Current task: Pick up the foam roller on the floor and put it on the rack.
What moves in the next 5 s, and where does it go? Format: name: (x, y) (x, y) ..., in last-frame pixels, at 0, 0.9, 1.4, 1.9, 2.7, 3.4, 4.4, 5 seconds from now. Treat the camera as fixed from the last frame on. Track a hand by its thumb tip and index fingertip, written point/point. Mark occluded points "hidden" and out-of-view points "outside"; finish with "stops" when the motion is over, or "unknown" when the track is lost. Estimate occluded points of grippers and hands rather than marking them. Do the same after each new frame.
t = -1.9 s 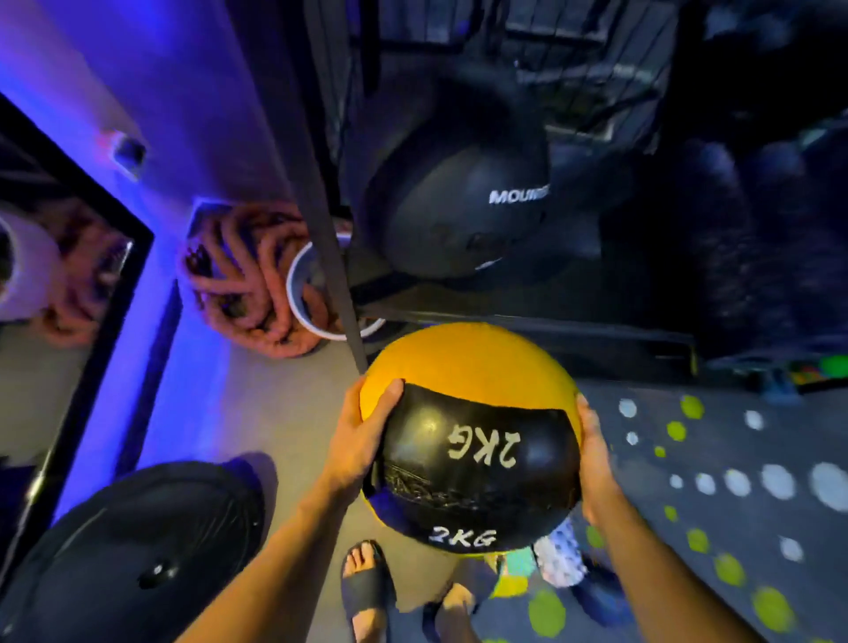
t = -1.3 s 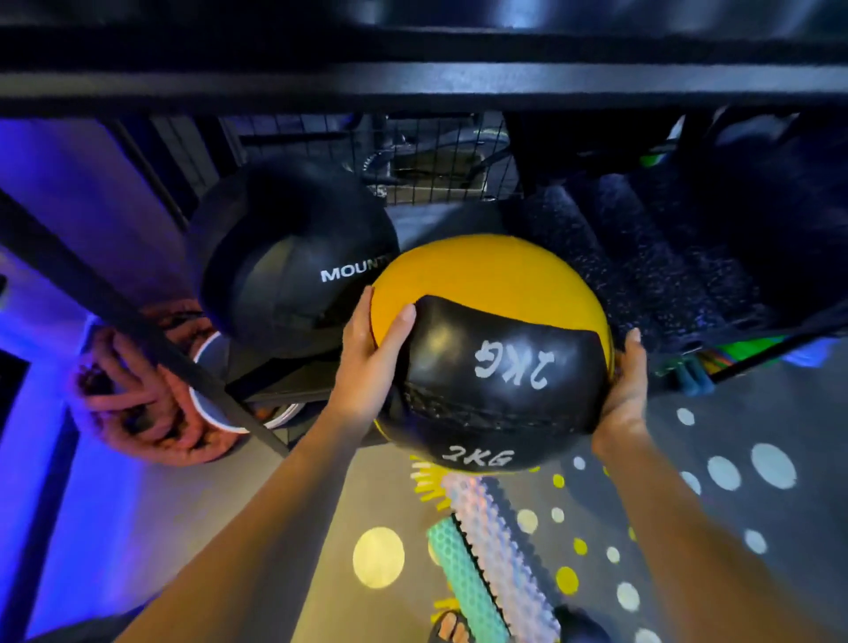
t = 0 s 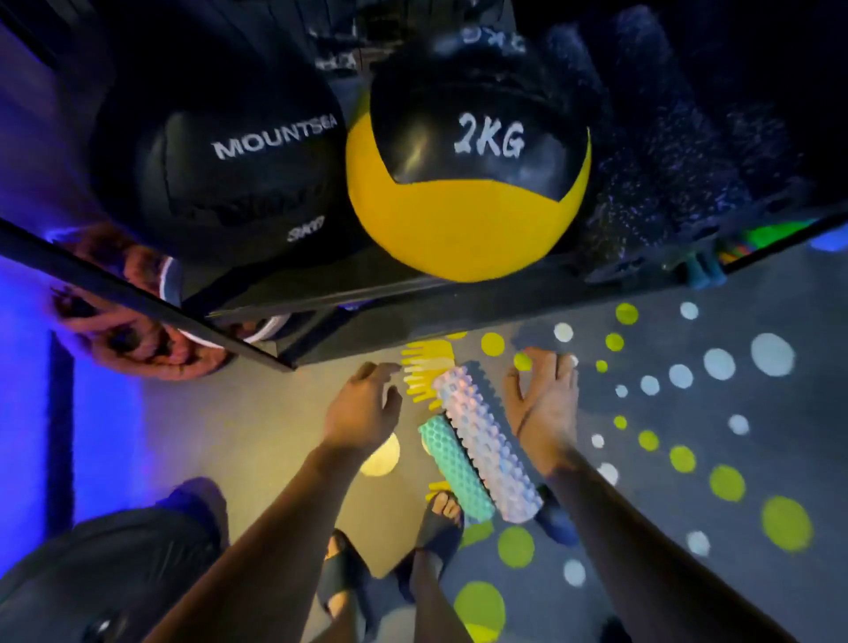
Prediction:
small teal knobbly foam roller: (456, 468) (456, 468) (460, 469) (447, 507) outside outside outside outside
pink-purple knobbly foam roller: (488, 444) (488, 444) (494, 443) (504, 466) outside hidden outside outside
left hand: (392, 389)/(399, 368) (449, 514)/(432, 459) (472, 481)/(444, 473) (467, 496)/(435, 496) outside unknown
right hand: (518, 369)/(530, 359) (502, 562)/(511, 546) (514, 515)/(540, 493) (505, 518)/(530, 507) outside unknown

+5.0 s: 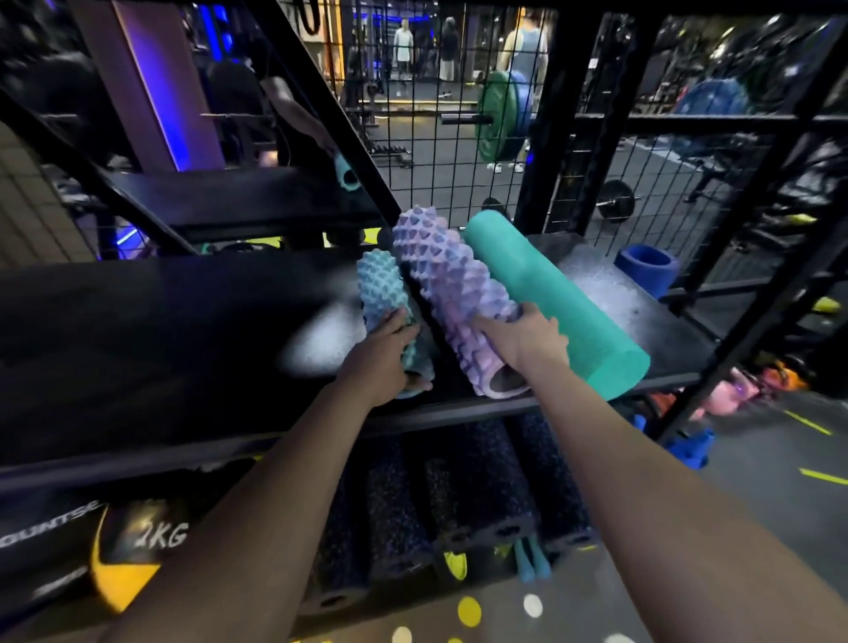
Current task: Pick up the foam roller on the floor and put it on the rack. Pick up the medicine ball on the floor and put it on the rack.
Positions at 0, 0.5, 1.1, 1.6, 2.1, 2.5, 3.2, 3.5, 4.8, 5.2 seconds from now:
small teal knobbly foam roller: (392, 321) (379, 317) (241, 342) stops
pink-purple knobbly foam roller: (461, 300) (438, 298) (448, 333) stops
left hand: (428, 385)/(417, 317) (359, 371)/(359, 338) outside outside outside outside outside outside outside outside
right hand: (472, 318)/(515, 315) (465, 374)/(515, 361) outside outside outside outside outside outside outside outside

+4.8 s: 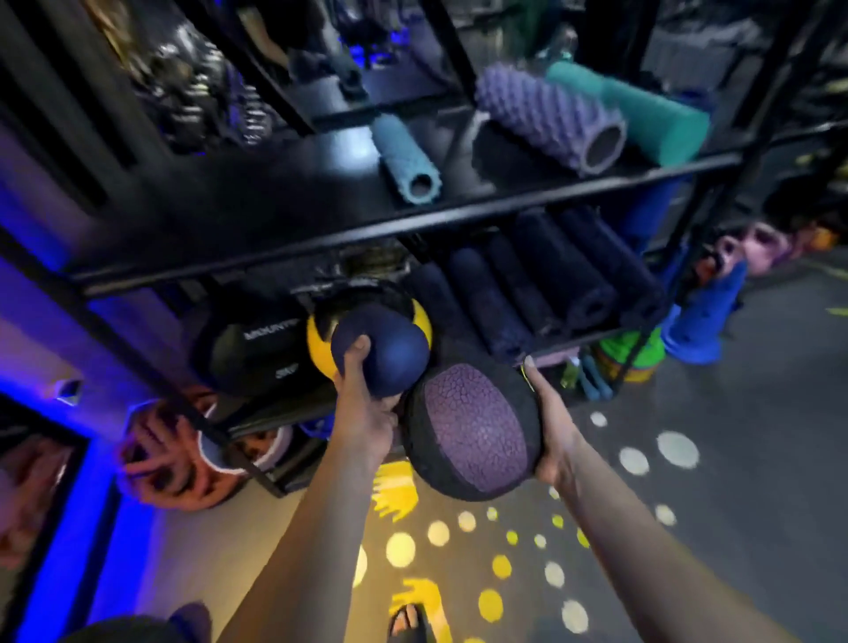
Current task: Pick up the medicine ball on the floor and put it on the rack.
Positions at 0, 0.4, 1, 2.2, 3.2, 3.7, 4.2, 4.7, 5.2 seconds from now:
small teal knobbly foam roller: (405, 158) (405, 158) (405, 158) (405, 158) (405, 158) (405, 158) (405, 149) (413, 117) (479, 120)
pink-purple knobbly foam roller: (550, 118) (550, 118) (550, 118) (550, 118) (550, 118) (550, 118) (534, 95) (531, 93) (546, 99)
small blue medicine ball: (379, 350) (210, 193) (137, 184) (138, 205) (120, 217) (120, 217) hidden hidden hidden
purple and black medicine ball: (472, 427) (312, 232) (241, 169) (187, 147) (188, 154) (188, 154) hidden hidden hidden
left hand: (375, 339)/(366, 350) (185, 166)/(186, 193) (140, 145)/(108, 182) (160, 198)/(111, 163) (128, 156)/(115, 143) (304, 140)/(303, 135) (453, 178)/(425, 143) (453, 114)/(424, 97) (520, 120)/(499, 101)
right hand: (530, 357)/(484, 377) (359, 162)/(322, 188) (242, 77)/(256, 109) (185, 120)/(218, 105) (238, 144)/(251, 108) (403, 145)/(411, 125) (542, 152)/(593, 91) (520, 122)/(567, 115) (548, 123)/(578, 115)

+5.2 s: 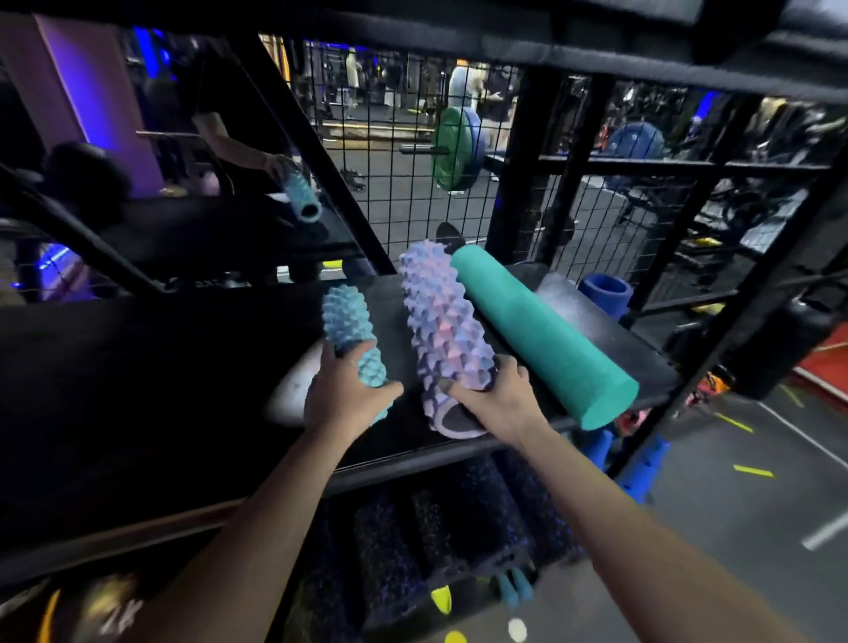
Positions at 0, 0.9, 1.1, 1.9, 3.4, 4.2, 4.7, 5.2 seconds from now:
small teal knobbly foam roller: (355, 350) (380, 359) (369, 362) (580, 316) (579, 345) (591, 349) (580, 348) (590, 336)
pink-purple knobbly foam roller: (447, 338) (458, 340) (458, 340) (447, 338) (426, 335) (416, 327) (408, 324) (413, 320)
smooth green foam roller: (543, 335) (516, 333) (515, 334) (534, 335) (534, 335) (518, 332) stops
left hand: (403, 386)/(380, 342) (436, 419)/(405, 370) (419, 390)/(393, 360) (532, 421)/(494, 338) (543, 416)/(468, 332) (471, 404)/(468, 350) (502, 404)/(505, 357) (512, 413)/(515, 353)
right hand: (444, 390)/(488, 365) (517, 349)/(527, 335) (522, 329)/(527, 335) (587, 339)/(585, 313) (594, 333)/(590, 324) (559, 389)/(548, 345) (604, 386)/(582, 353) (606, 391)/(579, 344)

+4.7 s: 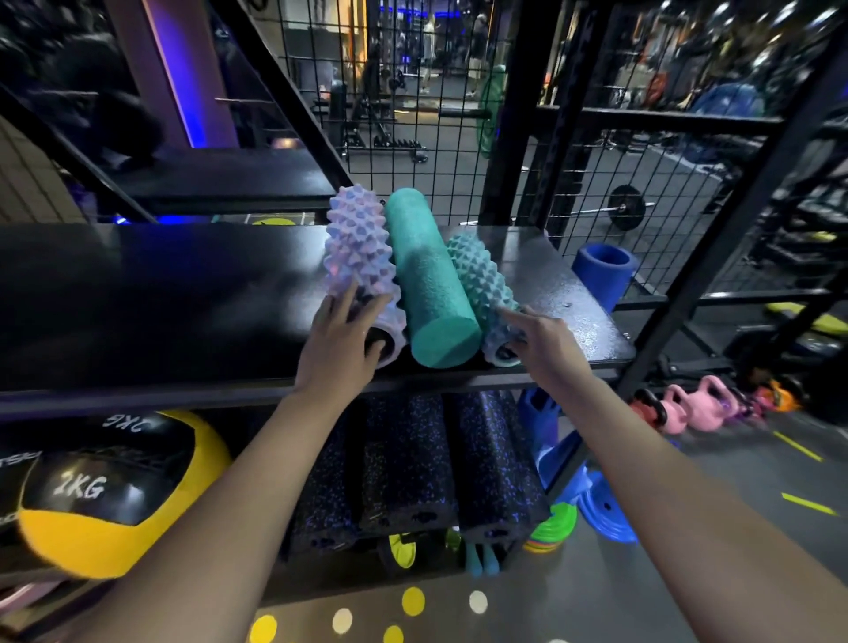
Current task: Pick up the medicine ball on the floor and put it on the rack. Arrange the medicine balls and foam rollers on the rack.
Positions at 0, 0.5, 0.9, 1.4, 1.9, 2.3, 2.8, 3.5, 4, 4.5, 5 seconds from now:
small teal knobbly foam roller: (485, 298) (480, 281) (435, 275) hidden hidden hidden hidden hidden hidden hidden hidden
pink-purple knobbly foam roller: (363, 273) (370, 270) (390, 245) (390, 245) (390, 245) (390, 245) (390, 245) (390, 245) (390, 245) (390, 245) hidden
left hand: (378, 342)/(387, 294) (372, 348)/(387, 288) (32, 366)/(40, 318) outside outside outside outside outside outside outside outside
right hand: (512, 344)/(493, 306) (504, 346)/(481, 293) (227, 353)/(194, 311) outside outside outside outside outside outside outside outside

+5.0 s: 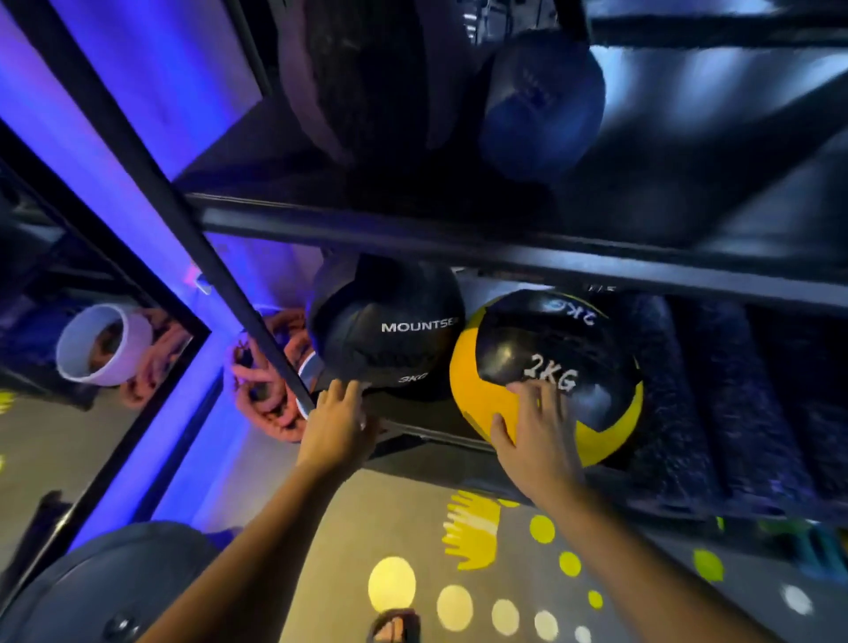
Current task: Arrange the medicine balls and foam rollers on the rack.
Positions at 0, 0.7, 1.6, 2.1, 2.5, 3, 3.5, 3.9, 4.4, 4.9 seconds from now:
yellow and black 2KG medicine ball: (546, 378) (546, 378) (546, 378) (546, 378) (546, 378) (546, 378) (546, 378) (546, 378) (530, 369) (526, 356)
black Mountsea 3KG medicine ball: (386, 322) (386, 322) (352, 321) (340, 316) (353, 314) (351, 311) (352, 318) (356, 321) (360, 327) (360, 327)
left hand: (369, 424)/(363, 395) (403, 353)/(387, 283) (367, 361)/(340, 303) (367, 321)/(324, 269) (370, 317)/(309, 281) (354, 312)/(300, 279) (349, 301)/(329, 267) (359, 305)/(351, 278) (497, 326)/(473, 312) (504, 338)/(461, 319)
right hand: (496, 421)/(510, 395) (461, 382)/(489, 322) (417, 297)/(428, 313) (395, 285)/(398, 300) (404, 299)/(440, 316) (426, 337)/(419, 351) (413, 333)/(403, 352) (427, 327)/(425, 351) (582, 323)/(629, 361) (565, 303)/(600, 319)

